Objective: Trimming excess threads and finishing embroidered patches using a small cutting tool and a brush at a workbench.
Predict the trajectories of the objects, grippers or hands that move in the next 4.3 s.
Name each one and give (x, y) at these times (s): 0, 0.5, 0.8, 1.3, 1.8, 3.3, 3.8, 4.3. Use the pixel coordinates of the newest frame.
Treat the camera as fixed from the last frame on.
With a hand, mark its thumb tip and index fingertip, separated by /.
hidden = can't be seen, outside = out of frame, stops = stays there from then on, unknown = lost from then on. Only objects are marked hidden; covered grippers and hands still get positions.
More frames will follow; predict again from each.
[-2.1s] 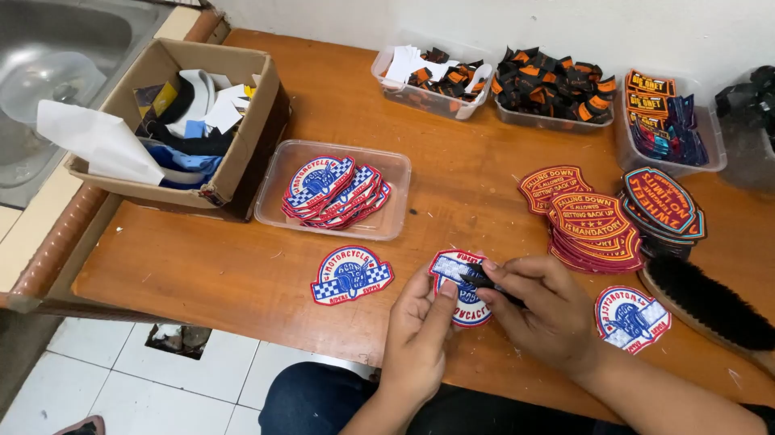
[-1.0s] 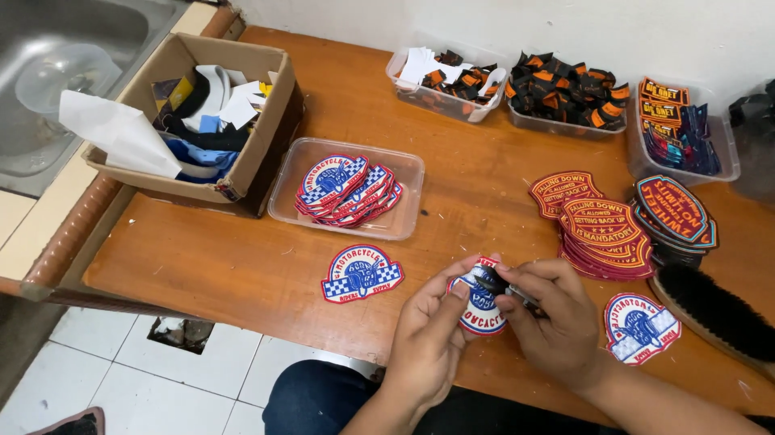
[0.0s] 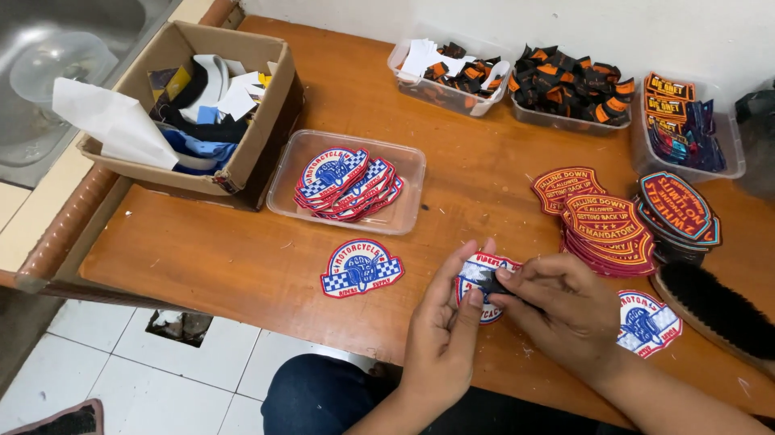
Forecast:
round motorcycle patch with white banner: (486, 288) (485, 288) (490, 288) (485, 298) (483, 294) (490, 312) (486, 309) (475, 324)
small black thread snips: (496, 285) (494, 283) (536, 264) (534, 288) (511, 286) (509, 283) (514, 288) (495, 294)
left hand: (477, 294)/(475, 246) (480, 294)/(475, 244) (488, 298)/(469, 243) (465, 281)/(474, 300) (467, 277)/(486, 271) (478, 284)/(499, 286) (474, 283)/(494, 283) (468, 288)/(461, 319)
right hand: (496, 295)/(503, 272) (495, 294)/(500, 277) (540, 281)/(532, 242) (508, 279)/(509, 296) (493, 288)/(497, 255) (492, 292)/(501, 260) (497, 293)/(501, 263) (490, 306)/(491, 281)

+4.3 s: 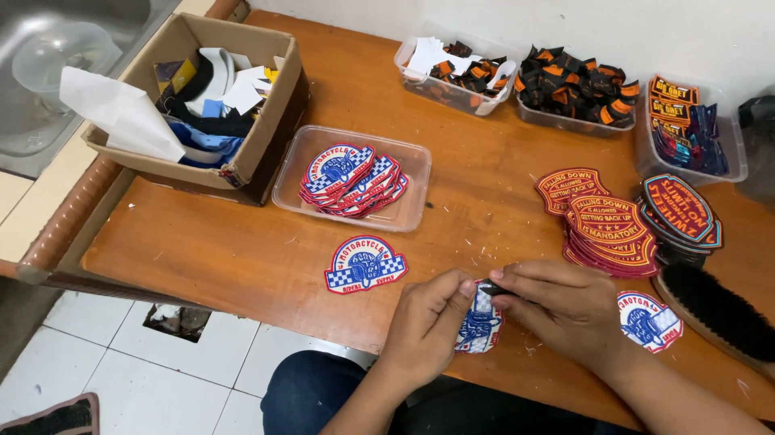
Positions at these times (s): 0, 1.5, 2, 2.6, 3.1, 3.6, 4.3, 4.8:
round motorcycle patch with white banner: (480, 319) (485, 319) (487, 318) (489, 320) (493, 332) (484, 331) (476, 307) (492, 322)
small black thread snips: (499, 290) (501, 288) (497, 287) (503, 288) (546, 246) (574, 237) (550, 257) (548, 272)
left hand: (473, 283)/(465, 315) (475, 280)/(477, 308) (478, 283)/(486, 305) (480, 283)/(487, 305) (489, 284)/(478, 314) (470, 272)/(466, 241) (445, 260)/(438, 223) (471, 273)/(464, 231)
right hand: (494, 302)/(496, 277) (498, 297)/(502, 277) (497, 301)/(498, 282) (498, 300)/(498, 284) (517, 254)/(517, 261) (554, 230)/(537, 271) (528, 257)/(506, 277) (510, 297)/(509, 281)

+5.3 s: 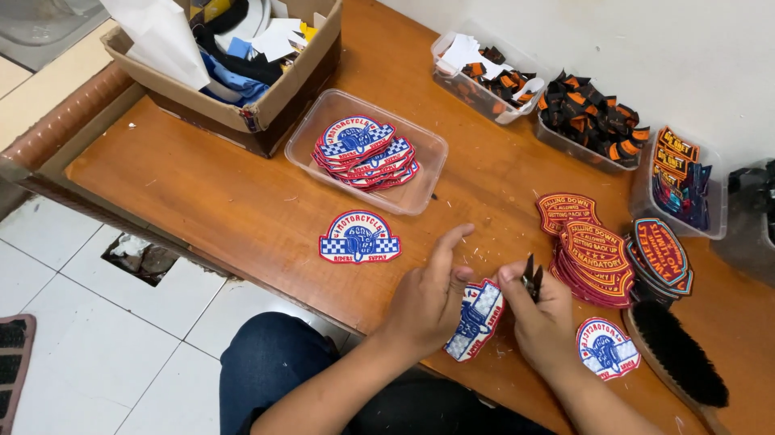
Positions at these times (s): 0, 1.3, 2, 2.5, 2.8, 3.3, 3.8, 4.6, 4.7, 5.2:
round motorcycle patch with white banner: (475, 319) (469, 388) outside outside outside outside outside outside outside outside
small black thread snips: (532, 280) outside outside outside outside outside outside outside outside outside
wooden brush with black bristles: (681, 360) (648, 398) outside outside outside outside outside outside outside outside
left hand: (465, 269)/(466, 227) (416, 336)/(510, 340) (408, 431)/(505, 420) outside outside outside/(392, 395) outside/(378, 427) outside/(360, 371) outside/(367, 378) (322, 415)/(377, 383)
right hand: (502, 275)/(493, 283) outside outside outside outside outside outside outside outside outside

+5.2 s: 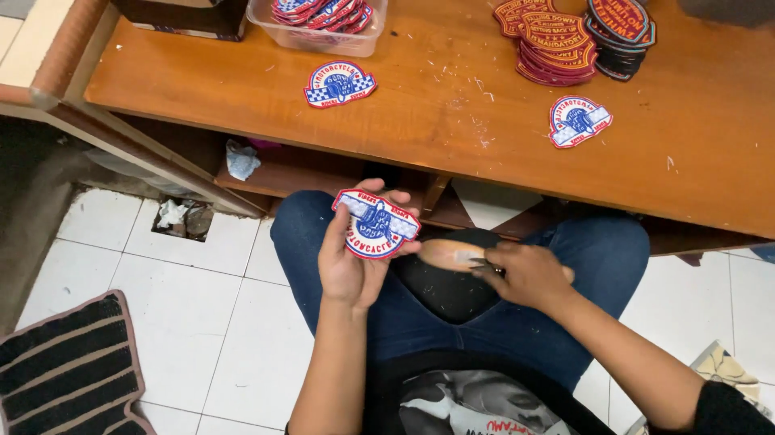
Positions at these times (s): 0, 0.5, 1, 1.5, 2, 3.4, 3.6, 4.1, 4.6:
round motorcycle patch with white banner: (375, 222) (360, 216) (369, 218) (354, 216) (289, 219) (174, 84) (176, 83) (162, 67) (197, 93)
round motorcycle patch with checkered banner: (339, 85) (339, 85) (339, 85) (339, 85) (238, 91) (226, 104) (229, 101) (213, 86) (237, 78)
small black thread snips: (487, 265) (536, 249) (421, 152) (437, 114) (320, 152) (333, 177) (328, 202) (433, 233) (433, 251)
wooden brush with black bristles: (455, 256) (511, 194) (410, 122) (432, 90) (305, 120) (317, 167) (291, 201) (405, 218) (403, 234)
left hand: (339, 206)/(378, 182) (321, 210)/(366, 187) (333, 209)/(377, 188) (321, 209)/(362, 187) (269, 214)/(286, 192) (247, 107)/(226, 76) (245, 103)/(225, 72) (241, 84)/(203, 88) (203, 63)/(203, 60)
right hand: (481, 277)/(490, 267) (520, 244)/(533, 252) (419, 164)/(426, 150) (437, 135)/(446, 117) (318, 170)/(331, 167) (351, 186)/(345, 183) (327, 217)/(346, 213) (421, 235)/(423, 235) (418, 250)/(440, 253)

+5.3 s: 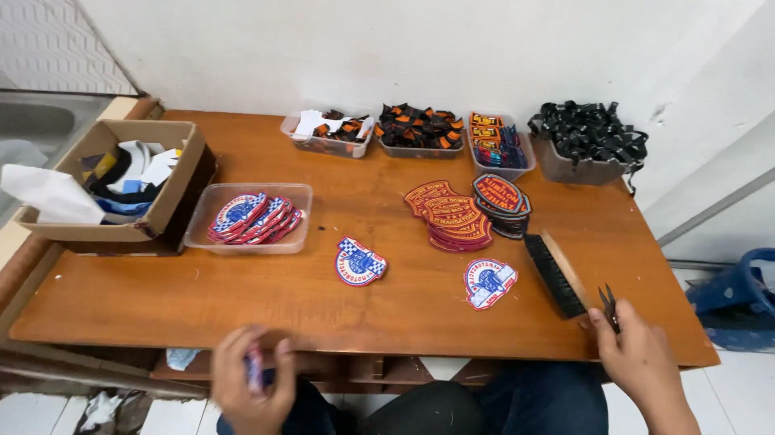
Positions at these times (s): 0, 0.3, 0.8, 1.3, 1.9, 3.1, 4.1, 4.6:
round motorcycle patch with white banner: (254, 369) (180, 414) (340, 312) (377, 247) (397, 256) (389, 246) (395, 251) (398, 247)
small black thread snips: (609, 308) (609, 288) (592, 267) (424, 235) (458, 233) (401, 230) stops
wooden brush with black bristles: (561, 278) (569, 258) (562, 238) stops
left hand: (282, 341)/(262, 332) (181, 415)/(196, 379) (300, 287)/(377, 294) (343, 230)/(384, 209) (389, 251)/(381, 208) (384, 245)/(382, 227) (387, 254)/(385, 238) (391, 258)/(387, 233)
right hand: (594, 314)/(617, 334) (597, 292)/(621, 305) (573, 262)/(602, 267) (385, 256)/(425, 248) (420, 233)/(448, 245) (404, 243)/(404, 219) (406, 243)/(406, 227) (408, 243)/(411, 217)

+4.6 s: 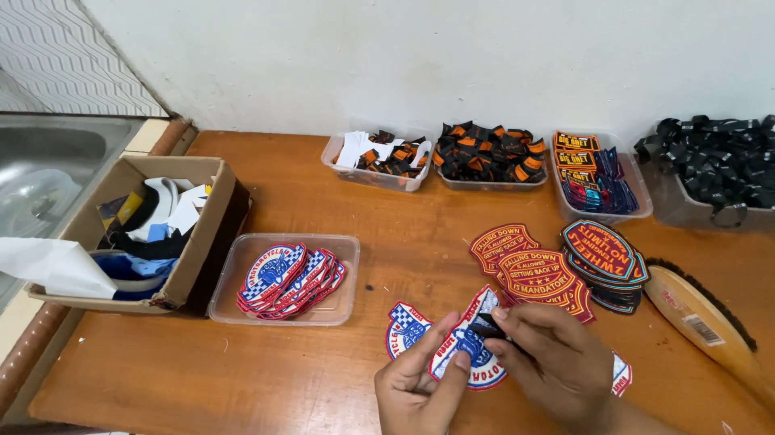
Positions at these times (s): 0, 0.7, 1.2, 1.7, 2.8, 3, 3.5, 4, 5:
round motorcycle patch with white banner: (475, 341) (473, 323) (472, 323) (470, 323) (469, 320) (468, 317) (466, 316) (485, 352) (489, 349)
small black thread snips: (490, 327) (473, 346) (468, 342) (466, 343) (467, 349) (467, 352) (474, 354) (536, 363) (592, 291)
left hand: (466, 357)/(459, 316) (448, 347)/(445, 311) (446, 351)/(446, 316) (447, 352)/(442, 317) (453, 356)/(448, 320) (456, 356)/(450, 321) (457, 357)/(453, 323) (469, 350)/(457, 311) (462, 344)/(450, 309)
right hand: (492, 343)/(502, 313) (481, 364)/(480, 331) (479, 360)/(474, 333) (477, 359)/(472, 333) (477, 364)/(472, 338) (476, 363)/(474, 341) (478, 368)/(476, 344) (493, 345)/(490, 328) (565, 273)/(551, 303)

